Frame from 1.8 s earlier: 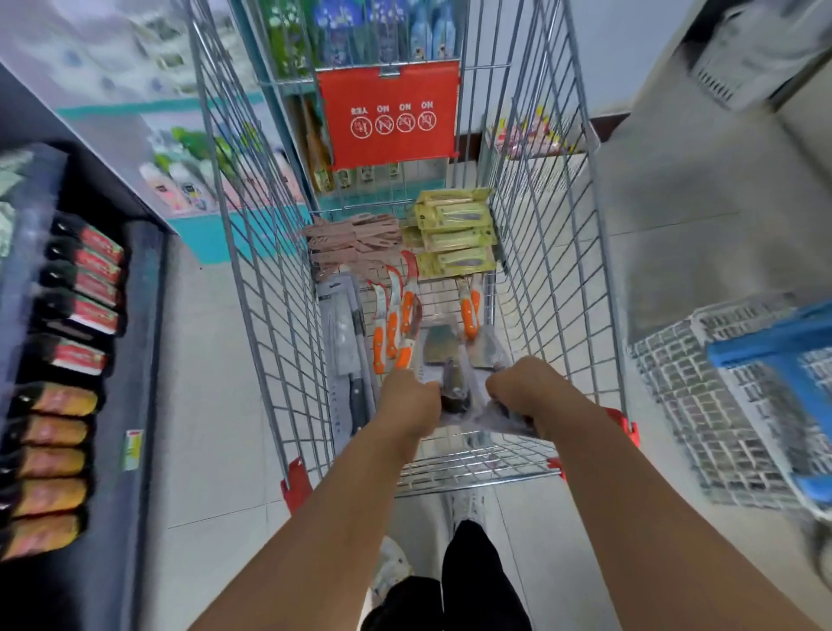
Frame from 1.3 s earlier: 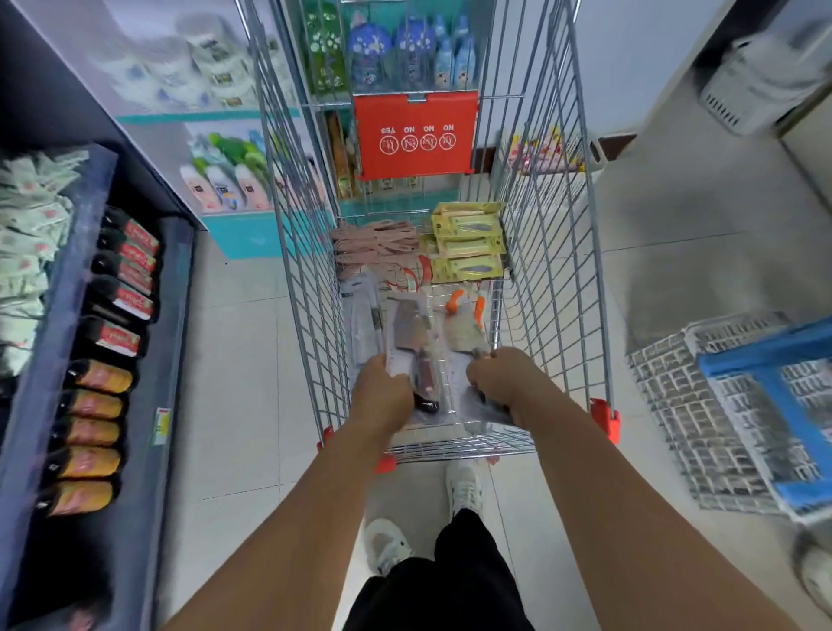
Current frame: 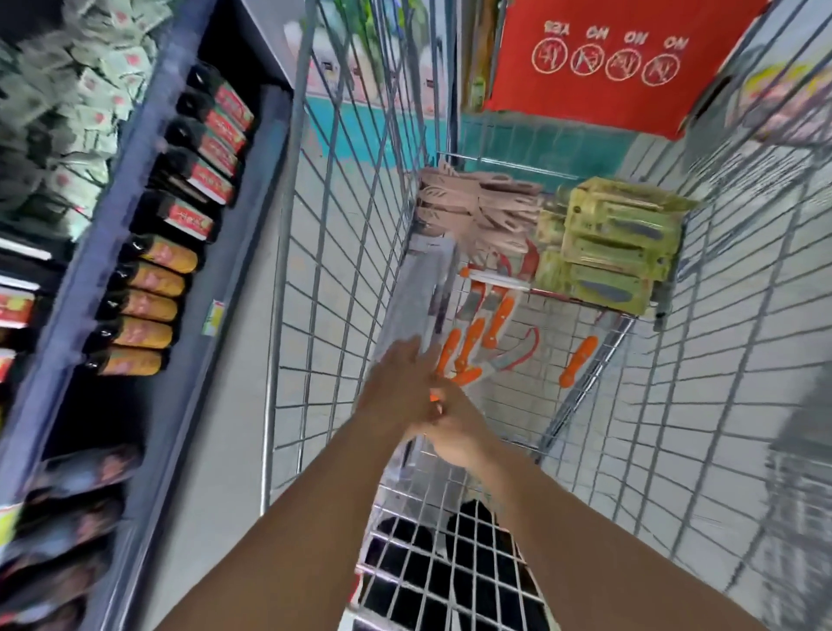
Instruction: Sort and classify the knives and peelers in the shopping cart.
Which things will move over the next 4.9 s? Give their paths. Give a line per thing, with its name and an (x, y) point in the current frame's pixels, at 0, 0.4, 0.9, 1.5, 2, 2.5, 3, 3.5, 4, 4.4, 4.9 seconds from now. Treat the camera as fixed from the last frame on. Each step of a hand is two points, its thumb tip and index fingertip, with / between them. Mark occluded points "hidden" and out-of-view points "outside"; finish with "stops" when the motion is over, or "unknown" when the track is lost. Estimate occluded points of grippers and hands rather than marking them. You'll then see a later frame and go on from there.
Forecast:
orange-handled curved knife: (494, 278) (494, 278) (494, 278) (494, 278) (522, 298) (510, 307) (534, 376) (545, 379) (552, 368) (542, 386) (542, 386)
orange-handled curved knife: hidden hidden hidden (530, 317) (530, 317) (535, 319) (584, 368) (575, 399) stops
orange-handled curved knife: (588, 349) (588, 349) (597, 337) (615, 402) (609, 400) (609, 400) (611, 379) (621, 409) (614, 432) stops
orange-handled curved knife: hidden hidden hidden (564, 394) (562, 366) (558, 347) (564, 382) (572, 368) (582, 351) (572, 366) (572, 366)
orange-handled curved knife: hidden hidden hidden (540, 368) (530, 357) (530, 357) (530, 368) (554, 383) (576, 399) (594, 411) (594, 411)
orange-handled curved knife: hidden hidden hidden (536, 380) (532, 383) (532, 383) (526, 385) (546, 396) (562, 405) (574, 412) (574, 412)
left hand: (438, 393)/(439, 345) (448, 375)/(460, 317) (485, 355)/(503, 299) (538, 410)/(550, 395) (485, 309)/(502, 267) (489, 343)/(480, 326) (537, 428)/(518, 381) (543, 429)/(540, 377) (518, 386)/(511, 338) (422, 384)/(387, 344) (396, 387)/(389, 355)
right hand: (419, 417)/(401, 395) (501, 353)/(498, 332) (568, 374)/(569, 347) (571, 433)/(582, 417) (513, 391)/(567, 356) (548, 365)/(559, 354) (572, 406)/(593, 356) (570, 419)/(612, 391) (541, 383)/(560, 353) (440, 365)/(447, 340) (434, 373)/(433, 385)

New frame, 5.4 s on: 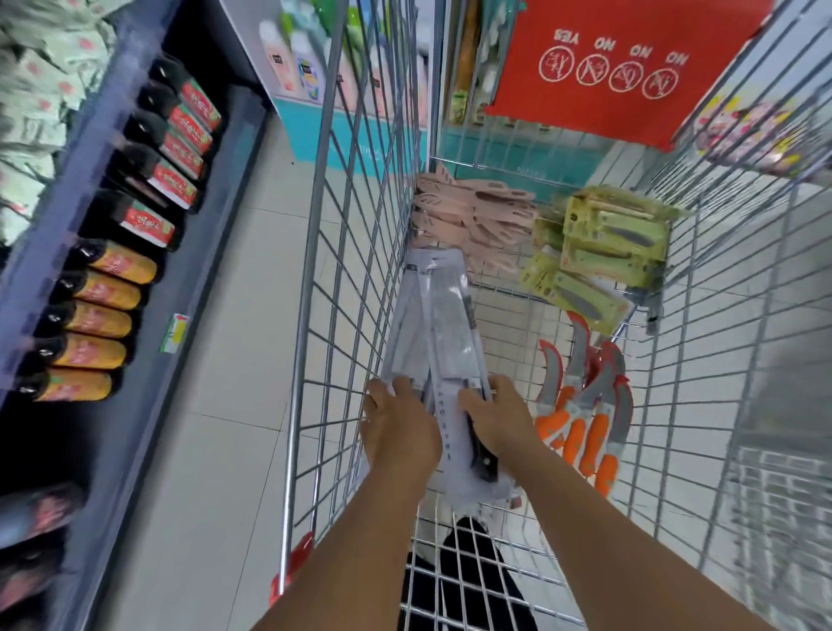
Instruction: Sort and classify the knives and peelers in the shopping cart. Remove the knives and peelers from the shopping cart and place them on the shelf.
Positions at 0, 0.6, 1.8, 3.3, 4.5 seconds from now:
left hand: (422, 414)/(399, 383) (436, 422)/(404, 365) unknown

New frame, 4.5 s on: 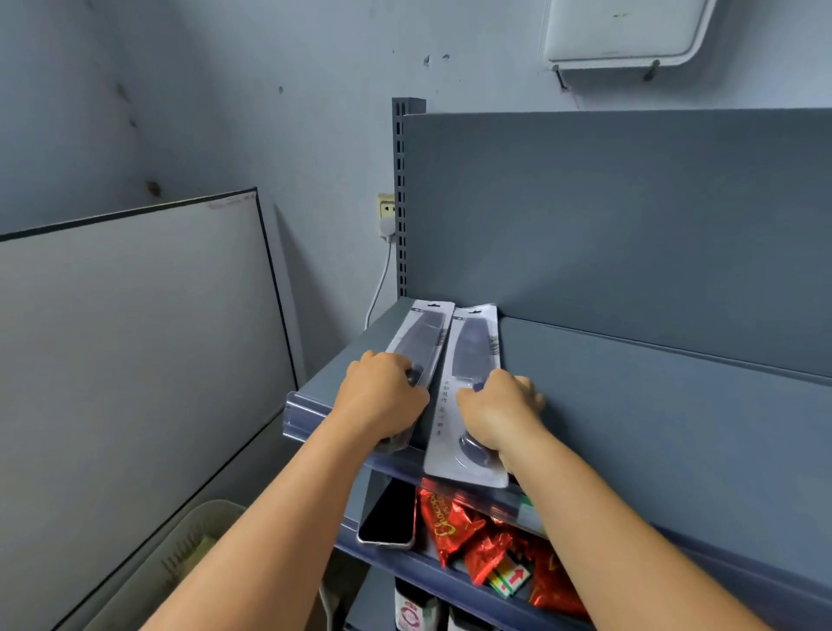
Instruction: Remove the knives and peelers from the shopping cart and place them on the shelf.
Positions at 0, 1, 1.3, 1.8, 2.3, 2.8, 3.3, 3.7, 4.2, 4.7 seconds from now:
packaged black-handled kitchen knife: (413, 364) (426, 390) stops
left hand: (413, 387)/(413, 375) outside unknown
right hand: (472, 388)/(483, 386) outside unknown

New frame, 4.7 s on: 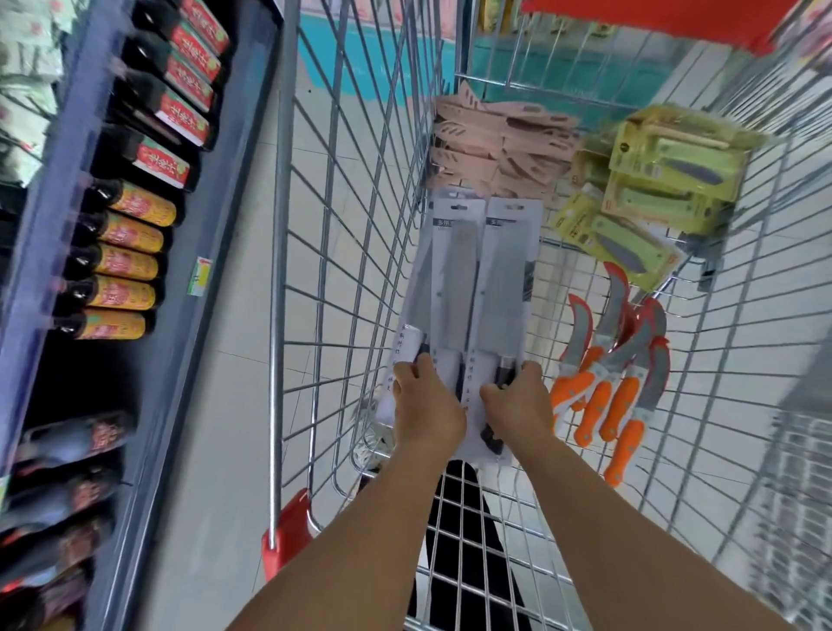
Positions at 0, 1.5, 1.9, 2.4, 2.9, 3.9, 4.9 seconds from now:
packaged black-handled kitchen knife: (502, 325) outside hidden hidden hidden hidden hidden

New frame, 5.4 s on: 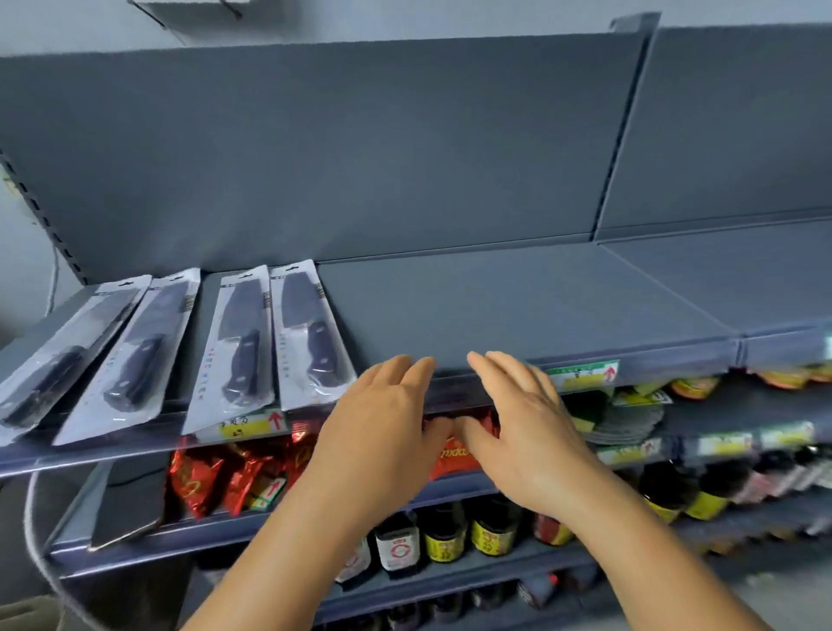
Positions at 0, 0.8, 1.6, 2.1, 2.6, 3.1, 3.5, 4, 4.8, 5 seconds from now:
left hand: (456, 403)/(441, 337) outside outside outside outside outside outside outside unknown
right hand: (456, 403)/(472, 333) outside outside outside outside outside outside outside unknown

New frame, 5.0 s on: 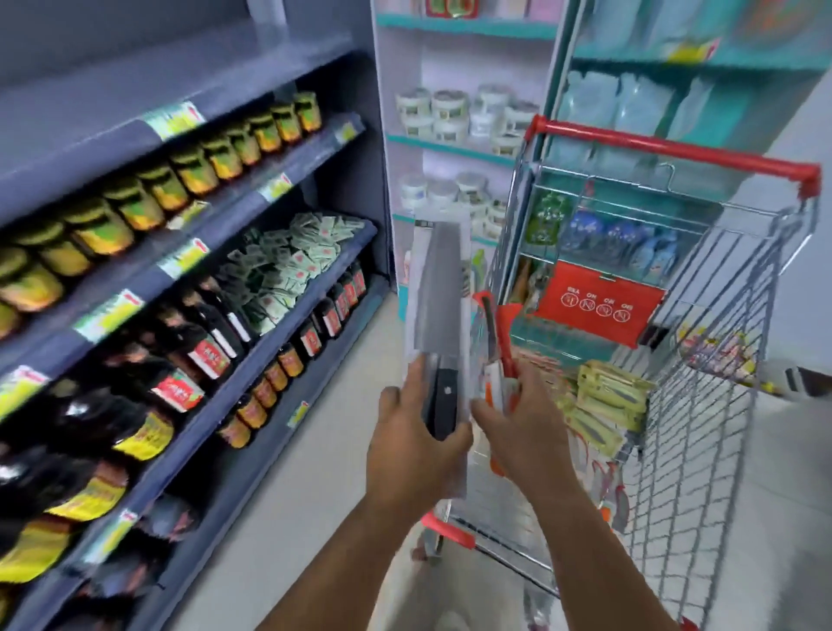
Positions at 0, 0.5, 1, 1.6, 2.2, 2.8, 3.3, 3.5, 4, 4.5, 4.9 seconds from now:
packaged black-handled kitchen knife: (439, 351) (53, 423) hidden hidden hidden hidden hidden hidden hidden hidden hidden
orange-handled curved knife: (491, 371) (200, 383) outside hidden hidden hidden hidden hidden hidden hidden hidden
orange-handled curved knife: (508, 364) (219, 362) outside hidden hidden hidden hidden hidden hidden hidden hidden
left hand: (469, 416)/(423, 347) (143, 489)/outside unknown
right hand: (476, 400)/(492, 367) (180, 435)/(196, 370) outside unknown

